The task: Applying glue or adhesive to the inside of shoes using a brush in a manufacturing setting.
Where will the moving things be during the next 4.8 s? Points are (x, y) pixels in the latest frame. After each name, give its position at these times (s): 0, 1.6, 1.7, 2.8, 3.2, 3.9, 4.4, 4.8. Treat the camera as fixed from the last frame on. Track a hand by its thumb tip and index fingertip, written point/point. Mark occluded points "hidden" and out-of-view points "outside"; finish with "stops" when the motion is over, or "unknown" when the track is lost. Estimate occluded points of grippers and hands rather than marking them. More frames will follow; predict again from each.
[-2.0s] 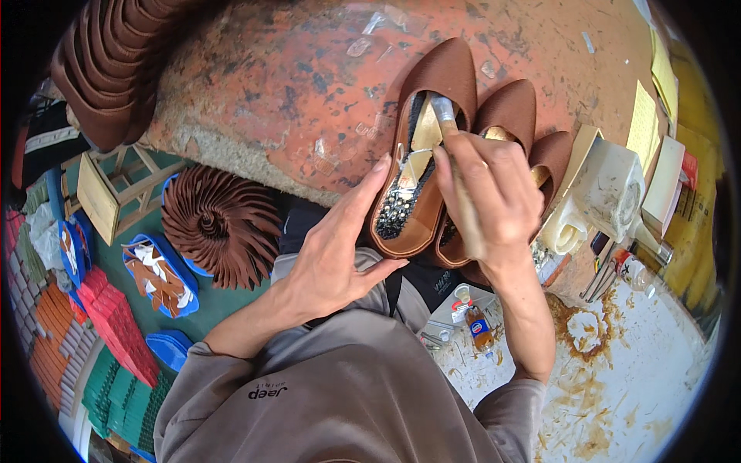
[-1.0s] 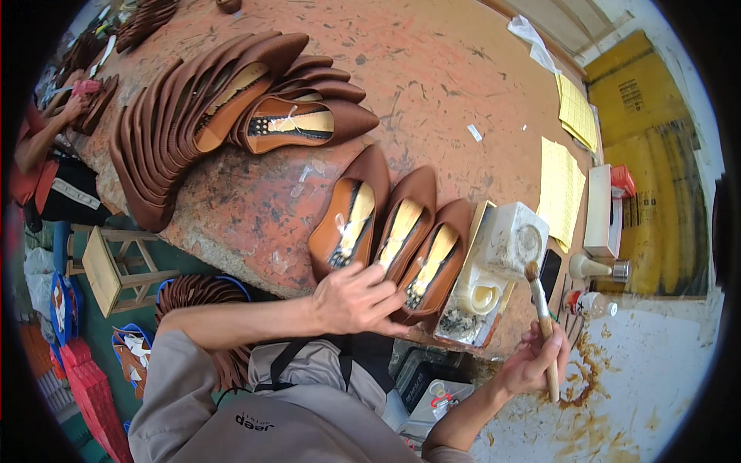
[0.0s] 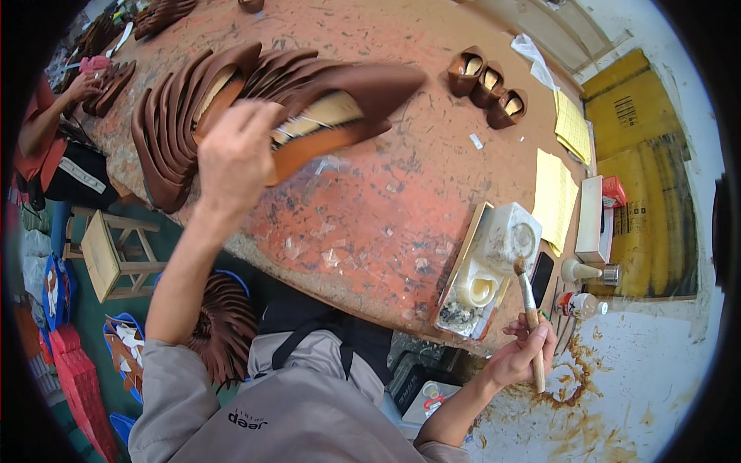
wooden-handled glue brush: (531, 322) (503, 333) (510, 334) (432, 298) (417, 300) (515, 326) (510, 334) (430, 291)
brown pointed flat shoe: (330, 118) (395, 263) (397, 264) (400, 258) (419, 259) stops
brown pointed flat shoe: hidden (340, 191) (340, 191) (340, 191) (340, 191) (356, 231) (376, 255) (378, 252)
left hand: (267, 125)/(280, 106) (370, 331)/(369, 288) (371, 332)/(369, 284) (374, 336)/(370, 282) (368, 335)/(362, 275) (332, 288)/(339, 273) (356, 324)/(344, 261) (358, 325)/(350, 257)
right hand: (543, 327)/(538, 314) (502, 323)/(507, 323) (504, 324)/(509, 324) (417, 293)/(421, 283) (407, 289)/(412, 276) (511, 315)/(512, 313) (503, 321)/(507, 320) (425, 283)/(435, 273)

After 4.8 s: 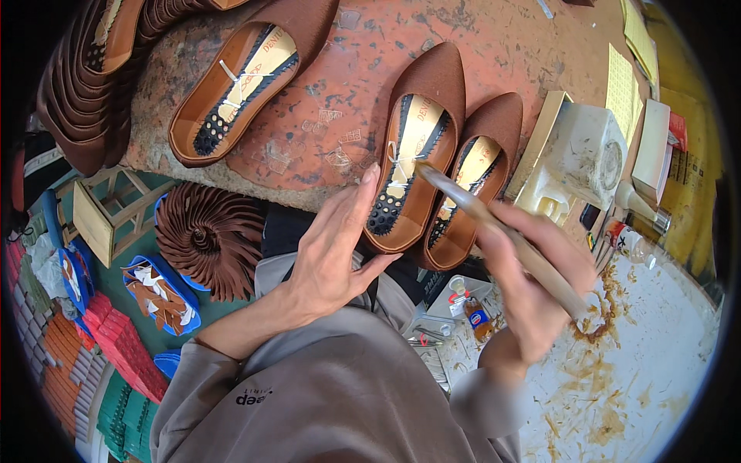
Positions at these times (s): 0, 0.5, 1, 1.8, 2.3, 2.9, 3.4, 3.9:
wooden-handled glue brush: (504, 237) (447, 241) (444, 227) (576, 276) (573, 291) (519, 255) (392, 263) (405, 176)
brown pointed flat shoe: (415, 150) (418, 150) (417, 148) (435, 152) stops
brown pointed flat shoe: (249, 81) (249, 81) (249, 81) (340, 121) (371, 146) (363, 146) (357, 137) (356, 140)
left hand: (386, 252)/(372, 167) (385, 255)/(371, 166) (383, 254)/(371, 167) (318, 212)/(337, 185) (356, 242)/(358, 171) (362, 257)/(318, 156) (358, 255)/(322, 157) (356, 262)/(313, 159)
right hand: (500, 224)/(513, 207) (437, 248)/(427, 229) (433, 214)/(438, 198) (574, 261)/(576, 255) (563, 268)/(570, 265) (515, 257)/(536, 231) (382, 260)/(371, 243) (395, 159)/(400, 142)

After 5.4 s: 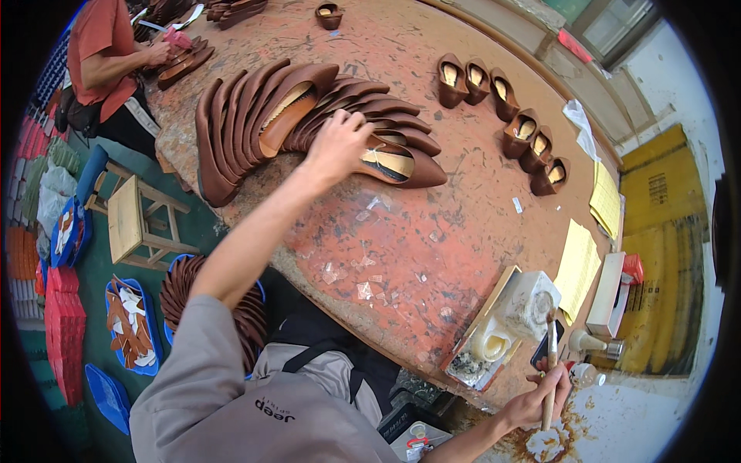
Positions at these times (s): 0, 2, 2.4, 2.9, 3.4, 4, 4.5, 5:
wooden-handled glue brush: (551, 370) (508, 386) (510, 387) (449, 349) (452, 343) (434, 336) (514, 381) (503, 393)
brown pointed flat shoe: (394, 164) (432, 301) stops
left hand: (360, 145)/(370, 126) (379, 360)/(395, 325) (386, 366)/(395, 306) (389, 368)/(399, 309) (387, 369)/(399, 310) (374, 362)/(396, 307) (354, 347)/(359, 322) (356, 350)/(362, 290)
right hand: (561, 369)/(559, 362) (500, 378)/(505, 374) (515, 378)/(519, 377) (438, 347)/(441, 336) (440, 332)/(445, 322) (439, 323)/(446, 317) (512, 370)/(513, 369) (508, 379)/(512, 377)

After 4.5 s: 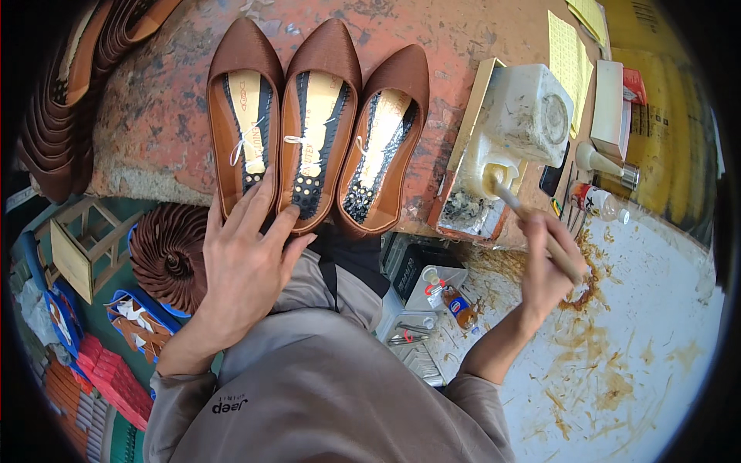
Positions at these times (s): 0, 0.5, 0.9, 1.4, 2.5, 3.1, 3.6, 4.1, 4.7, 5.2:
wooden-handled glue brush: (536, 229) (525, 252) (475, 226) (349, 237) (376, 138) (539, 216) (527, 247) (545, 243) (305, 228) (298, 145)
brown pointed flat shoe: (244, 119) (238, 128) (244, 126) (242, 126) (233, 127) (273, 142) (272, 132) (268, 136) (256, 128) (253, 135)
left hand: (301, 243)/(290, 209) (302, 251)/(264, 168) (305, 253)/(279, 174) (307, 255)/(279, 177) (260, 227)/(255, 164) (250, 78)/(283, 39) (287, 238)/(299, 189) (286, 245)/(236, 159) (290, 249)/(234, 154) (292, 247)/(236, 154)
right hand: (530, 214)/(530, 210) (528, 229)/(533, 226) (487, 220)/(492, 200) (344, 239)/(328, 219) (355, 141)/(353, 146) (527, 200)/(528, 198) (524, 225)/(531, 220) (541, 239)/(542, 235) (291, 232)/(280, 215) (290, 127)/(283, 110)

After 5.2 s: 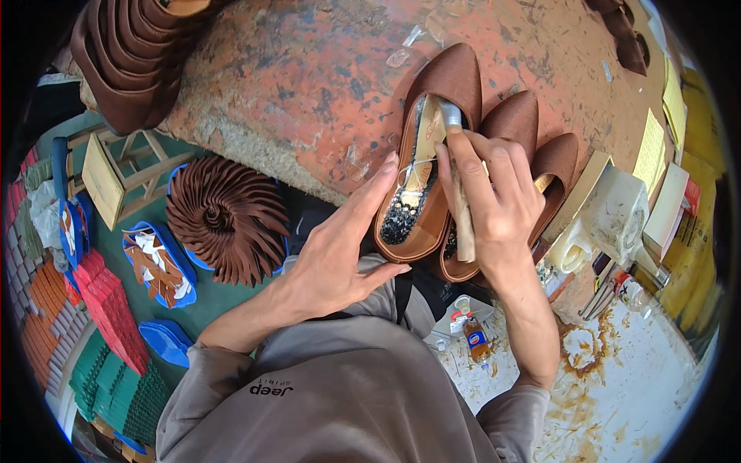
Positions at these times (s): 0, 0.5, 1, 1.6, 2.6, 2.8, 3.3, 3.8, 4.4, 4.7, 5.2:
wooden-handled glue brush: (460, 183) (453, 217) (613, 314) (606, 315) (594, 317) (591, 317) (578, 305) (578, 320) (570, 311) (523, 282) (530, 231)
brown pointed flat shoe: (549, 183) (549, 183) (578, 150) (658, 66) (658, 66) (658, 66) hidden hidden hidden hidden hidden
brown pointed flat shoe: (505, 133) (505, 133) (555, 114) (635, 18) (635, 18) hidden hidden hidden hidden hidden hidden
brown pointed flat shoe: (426, 156) (439, 141) (493, 62) hidden hidden hidden hidden hidden hidden hidden hidden
brown pointed flat shoe: hidden outside outside outside outside outside (537, 180) (520, 195) (513, 198) stops
brown pointed flat shoe: hidden hidden hidden hidden (483, 48) (465, 98) (487, 118) (462, 145) (457, 156) (466, 157) (468, 159)
brown pointed flat shoe: hidden hidden hidden hidden outside outside (430, 58) (411, 108) (404, 120) (411, 121) (410, 120)
left hand: (403, 267)/(392, 163) (400, 273)/(409, 253) (521, 215)/(531, 176) outside (447, 28)/(365, 23) (452, 46)/(362, 2) (431, 226)/(481, 185) (438, 265)/(450, 238) (444, 289)/(462, 217) (446, 292)/(465, 222) (443, 290)/(469, 224)
right hand: (451, 157)/(461, 144) (452, 192)/(459, 180) (620, 312)/(623, 299) (618, 311)/(611, 296) (598, 322)/(602, 305) (595, 316)/(601, 302) (575, 286)/(580, 285) (577, 303)/(583, 303) (565, 300)/(574, 289) (514, 267)/(521, 255) (524, 212)/(538, 210)

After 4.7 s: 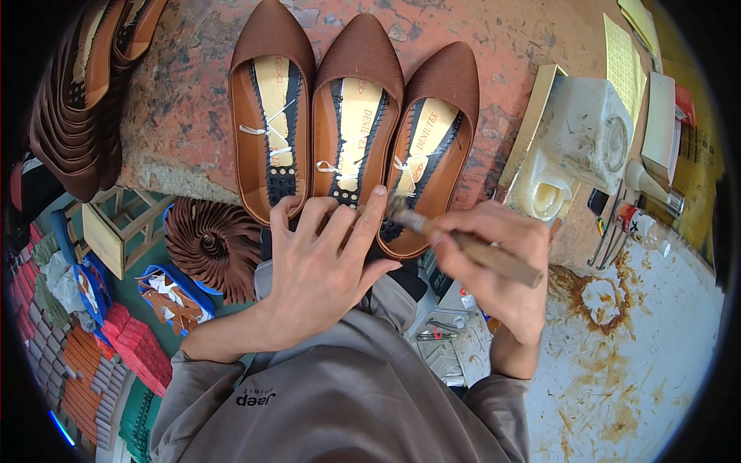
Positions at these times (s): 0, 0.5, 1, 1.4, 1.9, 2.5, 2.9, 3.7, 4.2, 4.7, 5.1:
wooden-handled glue brush: (465, 243) (456, 179) (438, 207) (566, 242) (577, 274) (426, 196) (387, 260) (391, 184) (622, 266) (585, 256) (572, 279)
brown pointed flat shoe: (357, 122) (353, 122) (350, 124) (345, 127) (371, 135) stops
brown pointed flat shoe: (271, 112) (269, 112) (270, 111) (266, 118) (268, 116) (270, 116) (268, 116) (273, 109) (304, 113) (315, 119) (314, 122)
left hand: (390, 271)/(377, 190) (386, 270)/(382, 192) (379, 263)/(379, 189) (346, 257)/(363, 200) (346, 264)/(360, 203) (337, 262)/(301, 172) (339, 263)/(303, 174) (340, 262)/(309, 174) (321, 227)/(336, 175) (299, 48)/(331, 28) (318, 157)/(302, 66)
right hand: (449, 227)/(454, 211) (444, 159)/(452, 149) (424, 189)/(439, 180) (559, 221)/(564, 218) (564, 254)/(573, 250) (399, 188)/(409, 165) (375, 265)/(356, 246) (378, 161)/(372, 144) (630, 255)/(630, 248) (578, 237)/(580, 236) (570, 257)/(577, 254)

